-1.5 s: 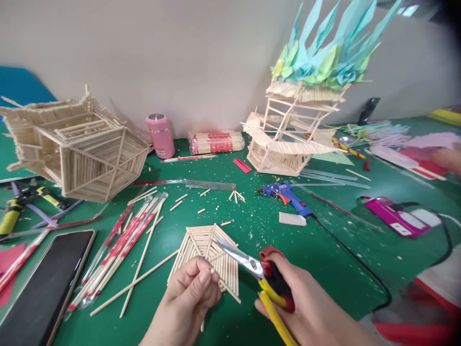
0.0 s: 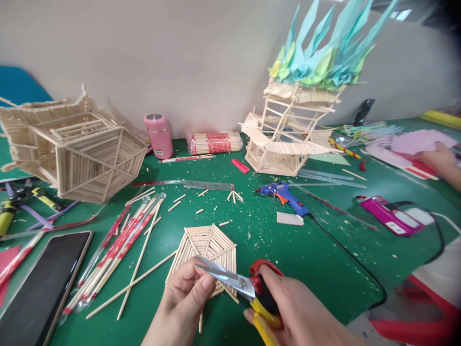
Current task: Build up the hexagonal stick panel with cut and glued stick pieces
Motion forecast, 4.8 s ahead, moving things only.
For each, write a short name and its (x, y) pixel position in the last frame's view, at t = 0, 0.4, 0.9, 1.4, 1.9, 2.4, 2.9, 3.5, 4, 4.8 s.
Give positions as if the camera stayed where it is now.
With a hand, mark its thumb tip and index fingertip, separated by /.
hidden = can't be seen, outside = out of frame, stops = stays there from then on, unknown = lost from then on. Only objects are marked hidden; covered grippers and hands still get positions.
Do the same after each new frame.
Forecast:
short wooden stick piece: (200, 271) (200, 262) (204, 271) (205, 271) (205, 271) (210, 278) (204, 279) (209, 274) stops
left hand: (212, 274)/(214, 284) (202, 265)/(206, 281) (204, 272)/(208, 275) (205, 273)/(210, 276) (206, 272)/(210, 277) (209, 275)/(214, 285) (216, 283)/(224, 286) (207, 272)/(212, 284) (209, 277)/(215, 283) (208, 277)/(215, 283)
right hand: (253, 308)/(256, 294) (255, 307)/(257, 285) (261, 309)/(263, 287) (261, 312)/(266, 294) (263, 317)/(263, 295) (259, 311)/(262, 295) (262, 312)/(260, 296) (262, 308)/(267, 287) (261, 314)/(265, 293) (254, 322)/(261, 302)

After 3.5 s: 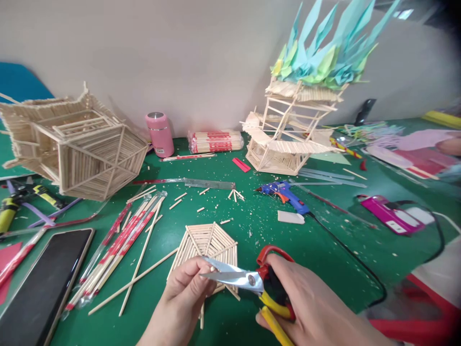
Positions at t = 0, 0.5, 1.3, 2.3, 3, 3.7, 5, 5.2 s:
red and yellow handled scissors: (267, 289) (265, 291) (263, 297) (261, 294) (260, 295) (263, 296) (284, 253) (281, 249)
short wooden stick piece: (211, 271) (210, 272) (210, 271) (210, 271) (206, 269) (213, 277) (222, 286) (223, 290)
left hand: (209, 269)/(214, 280) (211, 274)/(217, 280) (211, 274)/(218, 279) (212, 272)/(221, 277) (214, 270)/(224, 275) (215, 278)/(220, 288) (218, 276)/(223, 290) (220, 278)/(221, 292)
right hand: (263, 305)/(269, 284) (263, 311)/(266, 290) (256, 319)/(263, 299) (255, 314)/(259, 290) (256, 308)/(259, 294) (255, 308)/(262, 292) (273, 255)/(285, 253) (276, 252)/(282, 242)

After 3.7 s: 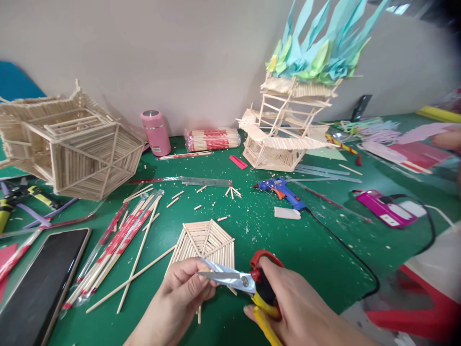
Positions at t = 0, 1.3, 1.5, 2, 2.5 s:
red and yellow handled scissors: (259, 290) (280, 247) stops
short wooden stick piece: (209, 272) (218, 280) (218, 285) (213, 272) (187, 246)
left hand: (211, 273)/(216, 282) (214, 271)/(219, 285) (215, 273)/(217, 286) (214, 271)/(212, 283) (187, 250)/(189, 245)
right hand: (252, 302)/(259, 286) (269, 250)/(281, 247) (272, 247)/(279, 238) (303, 214)/(300, 204) (290, 194)/(291, 188)

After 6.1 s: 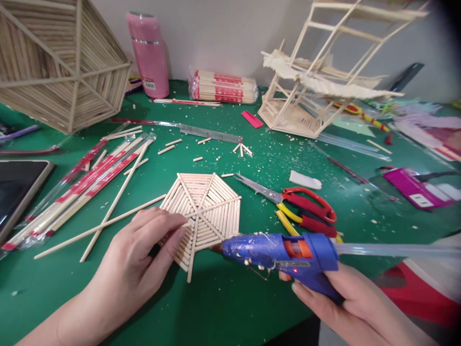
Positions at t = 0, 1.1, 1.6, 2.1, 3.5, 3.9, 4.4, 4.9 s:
blue hot glue gun: hidden (305, 256) (309, 204) (311, 170) (315, 173) stops
short wooden stick piece: (184, 226) (187, 225) (187, 226) hidden (204, 246) (203, 248) (206, 247) (210, 246)
left hand: (183, 235)/(189, 226) (183, 236)/(189, 227) (181, 235)/(190, 226) (180, 243)/(205, 231) (181, 242)/(202, 244) (183, 242)/(204, 242) (188, 244)/(204, 246) (197, 248)/(205, 244)

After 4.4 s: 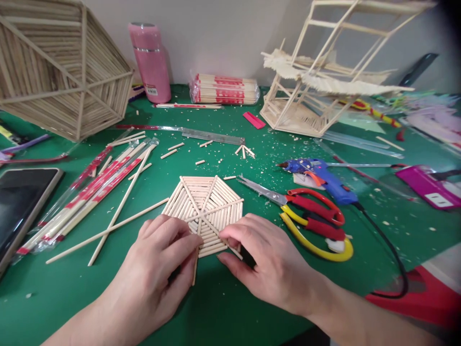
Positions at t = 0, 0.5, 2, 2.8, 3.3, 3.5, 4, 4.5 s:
left hand: (191, 248)/(208, 250) (201, 252)/(208, 248) (201, 255)/(207, 262) (205, 254)/(209, 260) (205, 256)/(207, 262) (206, 254)/(208, 262) (205, 253)/(207, 260) (203, 259)/(212, 250)
right hand: (223, 250)/(220, 241) (227, 247)/(223, 237) (225, 248)/(222, 237) (227, 248)/(228, 251) (229, 246)/(227, 251) (228, 245)/(228, 252) (228, 244)/(227, 251) (227, 251)/(228, 248)

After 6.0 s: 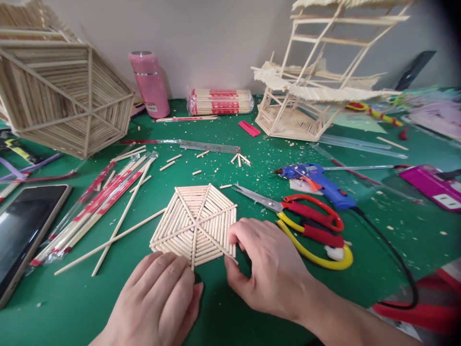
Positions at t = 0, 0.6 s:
left hand: (192, 280)/(196, 275) (193, 278)/(194, 241)
right hand: (235, 255)/(234, 249) (242, 226)/(237, 199)

